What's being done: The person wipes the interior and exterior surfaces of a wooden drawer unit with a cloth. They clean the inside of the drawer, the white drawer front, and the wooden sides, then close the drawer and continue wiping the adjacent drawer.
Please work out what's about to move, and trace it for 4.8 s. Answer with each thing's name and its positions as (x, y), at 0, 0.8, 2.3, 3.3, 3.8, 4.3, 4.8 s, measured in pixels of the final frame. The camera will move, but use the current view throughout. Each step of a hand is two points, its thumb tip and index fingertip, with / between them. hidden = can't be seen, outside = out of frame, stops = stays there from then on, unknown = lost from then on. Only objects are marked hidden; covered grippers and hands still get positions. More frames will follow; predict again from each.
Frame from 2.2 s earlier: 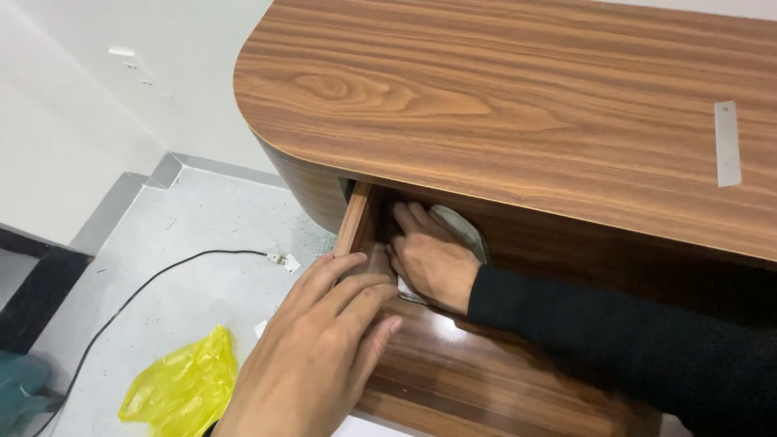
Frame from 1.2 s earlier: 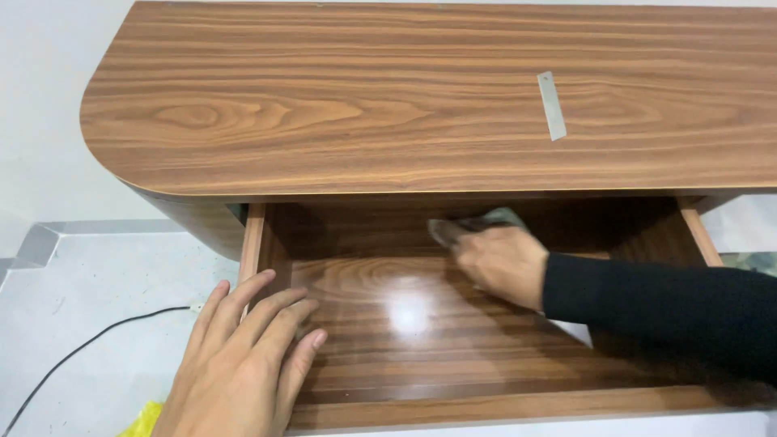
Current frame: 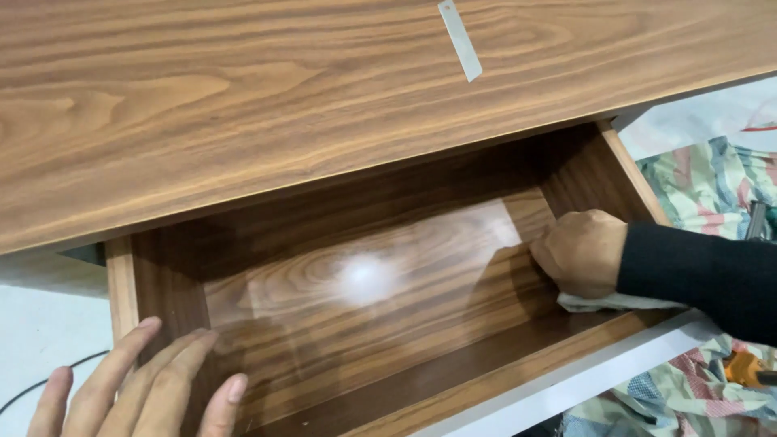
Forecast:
grey-green cleaning cloth: (595, 300) (318, 391) (498, 329) (421, 352) (325, 413) (181, 436) (448, 362)
left hand: (230, 363)/(209, 339) (118, 381)/(126, 328) outside outside outside outside outside
right hand: (555, 283)/(553, 257) (222, 436)/outside (463, 332)/(449, 344) (377, 331)/(357, 345) (269, 398)/(281, 410) outside (481, 424)/(420, 427)

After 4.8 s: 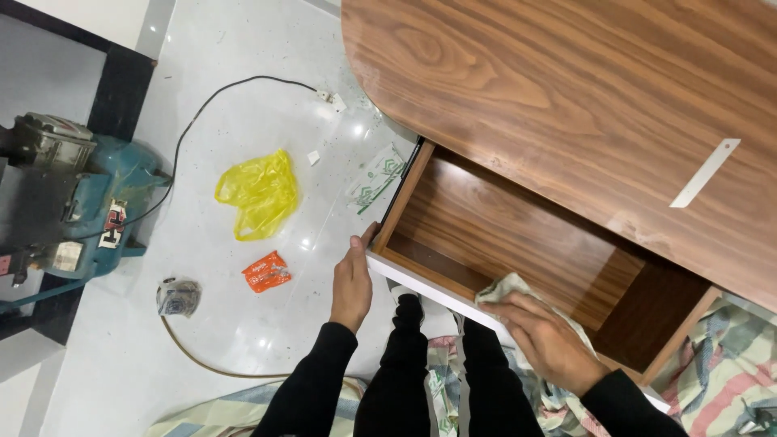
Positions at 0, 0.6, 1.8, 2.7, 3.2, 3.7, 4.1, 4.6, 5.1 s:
grey-green cleaning cloth: (512, 299) (507, 300) (672, 379) (591, 331) (556, 292) (588, 315) (644, 355) (582, 310) (609, 328)
left hand: (354, 237)/(373, 222) (358, 243)/(374, 221) (520, 285)/(552, 259) (612, 308)/(610, 288) (596, 323)/(594, 308) (631, 346)/(613, 332) (649, 362)/(622, 360) (630, 329)/(609, 325) (642, 326)/(622, 321)
right hand: (504, 325)/(481, 304) (493, 324)/(469, 306) (682, 414)/(651, 400) (737, 353)/(713, 333) (726, 347)/(688, 326) (745, 357)/(693, 327) (767, 377)/(700, 332) (771, 380)/(702, 334) (758, 376)/(697, 333)

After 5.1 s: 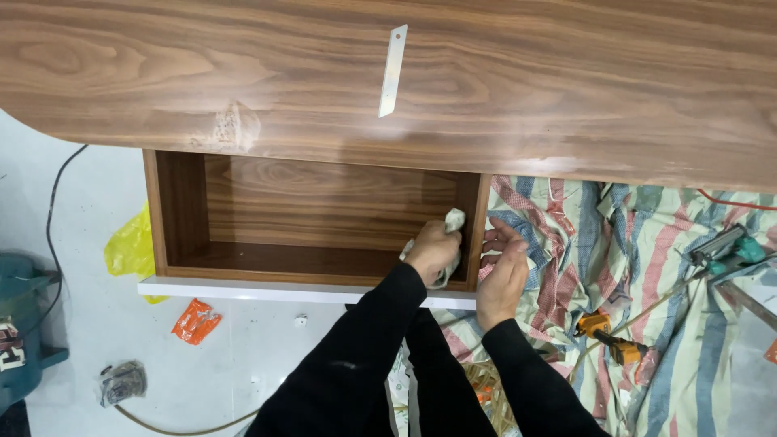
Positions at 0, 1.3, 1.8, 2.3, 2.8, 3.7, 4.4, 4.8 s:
grey-green cleaning cloth: (439, 249) (446, 236) (467, 271) (544, 293) (484, 241) (477, 200) (506, 236) (503, 201)
left hand: (459, 235)/(456, 236) (472, 204)/(461, 215) (474, 247)/(471, 248) (552, 273)/(526, 244) (452, 279)/(440, 251) (445, 271)/(434, 244) stops
right hand: (530, 243)/(493, 223) (529, 248)/(496, 227) (541, 244)/(520, 234) (556, 290)/(537, 288) (492, 227)/(476, 226) (483, 197)/(462, 195) (489, 262)/(477, 234) (501, 213)/(476, 195)

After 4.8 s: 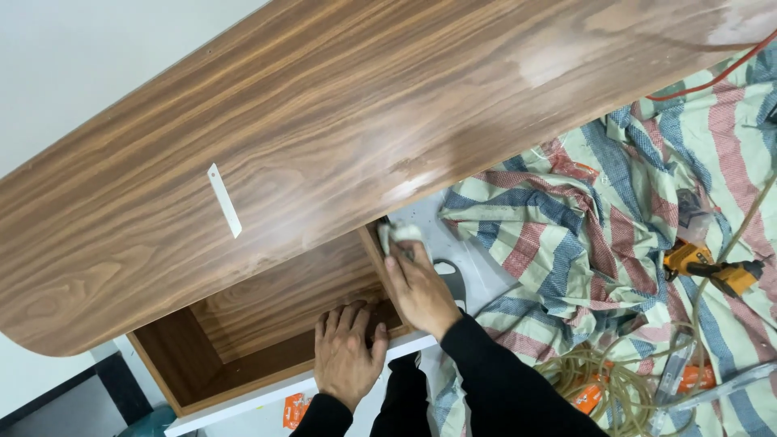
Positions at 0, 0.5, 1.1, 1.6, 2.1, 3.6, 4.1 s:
grey-green cleaning cloth: (399, 240) (401, 256) (418, 292) (475, 326) (350, 366) (110, 419) (175, 341)
left hand: (381, 327)/(373, 303) (382, 327)/(374, 300) (385, 326)/(376, 304) (387, 326)/(376, 308) (174, 422)/(152, 420) (96, 423)/(118, 405) (156, 329)/(181, 305)
right hand: (390, 260)/(382, 243) (399, 264)/(397, 271) (396, 263)/(419, 297) (477, 289)/(476, 290) (322, 391)/(333, 385) (161, 401)/(159, 375) (153, 429)/(170, 373)

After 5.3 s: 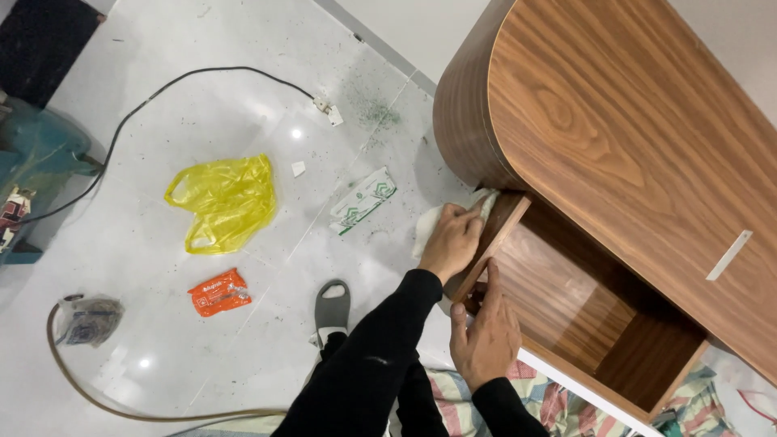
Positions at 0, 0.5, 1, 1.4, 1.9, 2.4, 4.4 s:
grey-green cleaning cloth: (444, 221) (468, 235) (479, 214) (466, 219) (441, 266) (439, 261) (440, 284)
left hand: (475, 218)/(486, 214) (482, 252)/(492, 250) (485, 221)/(494, 215) (473, 229)/(472, 255) (443, 272)/(442, 294) (436, 271)/(426, 299) (418, 250)/(417, 239)
right hand: (456, 303)/(494, 262) (448, 306)/(493, 266) (455, 310)/(493, 266) (447, 306)/(491, 265) (447, 310)/(493, 265) (449, 309)/(495, 263) (515, 360)/(529, 317)

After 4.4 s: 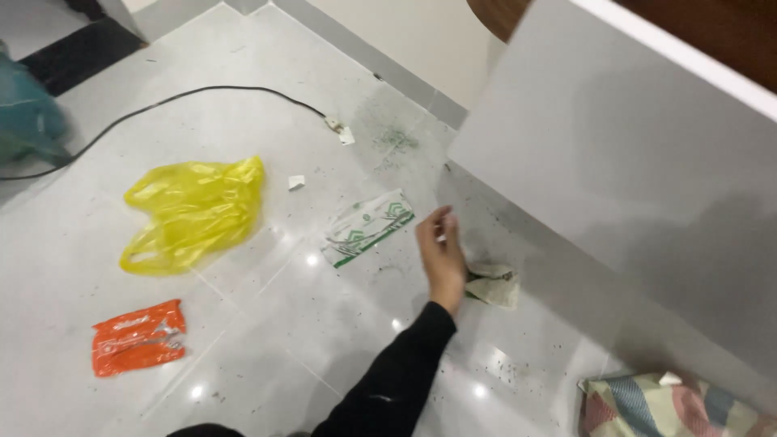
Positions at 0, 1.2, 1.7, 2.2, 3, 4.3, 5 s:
grey-green cleaning cloth: (492, 285) (456, 307) (457, 290) (446, 270) (455, 284) (397, 212) (475, 212)
left hand: (449, 216)/(446, 209) (410, 279)/(433, 265) (435, 276)/(413, 240) (442, 283)/(443, 230) (468, 295)/(457, 262) (388, 173)/(386, 175) (520, 227)/(540, 182)
right hand: (759, 262)/(737, 169) (473, 297)/(467, 278) (454, 250)/(461, 247) (458, 223)/(447, 240) (501, 216)/(487, 215) (479, 231)/(479, 229) outside

